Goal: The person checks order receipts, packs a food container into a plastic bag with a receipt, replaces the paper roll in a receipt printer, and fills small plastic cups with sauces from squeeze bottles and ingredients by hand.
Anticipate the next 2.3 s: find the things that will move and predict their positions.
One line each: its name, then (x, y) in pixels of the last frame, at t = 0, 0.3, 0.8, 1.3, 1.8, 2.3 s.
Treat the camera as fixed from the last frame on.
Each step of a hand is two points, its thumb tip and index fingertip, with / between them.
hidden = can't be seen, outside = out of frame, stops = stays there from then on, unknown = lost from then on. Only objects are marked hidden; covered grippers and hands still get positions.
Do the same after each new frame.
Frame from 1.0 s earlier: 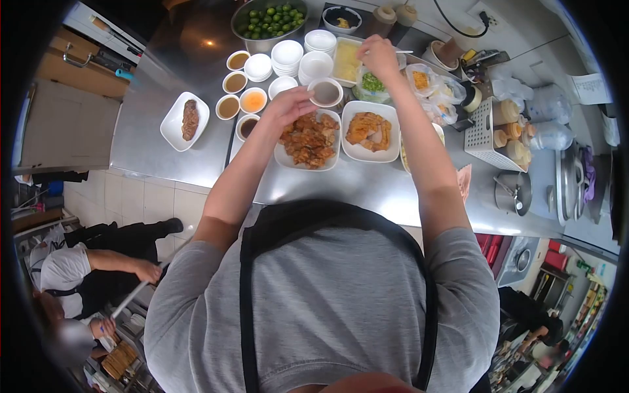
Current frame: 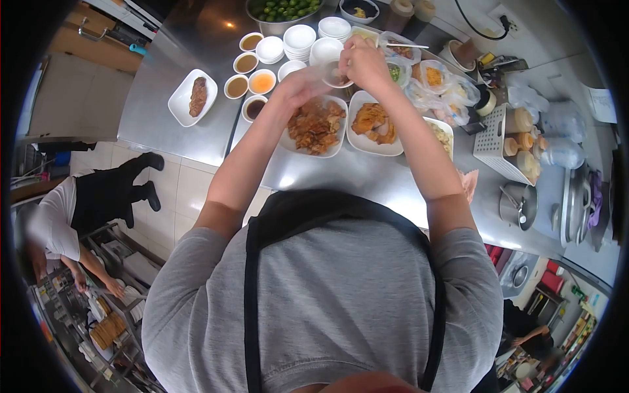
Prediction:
small white cup of dark sauce: (336, 75) (312, 82) (250, 141) (258, 145) hidden hidden
pinch of shredded ginger: hidden hidden hidden hidden (365, 40) (377, 25)
left hand: (326, 68)/(328, 66) (294, 79)/(300, 77) (238, 141)/(241, 137) (245, 144)/(244, 143) (345, 47)/(346, 37) (353, 47)/(350, 45)
right hand: (344, 62)/(346, 61) (365, 43)/(365, 42) (375, 30)/(375, 30) (367, 42)/(363, 37) (368, 37)/(368, 35) (383, 23)/(383, 22)

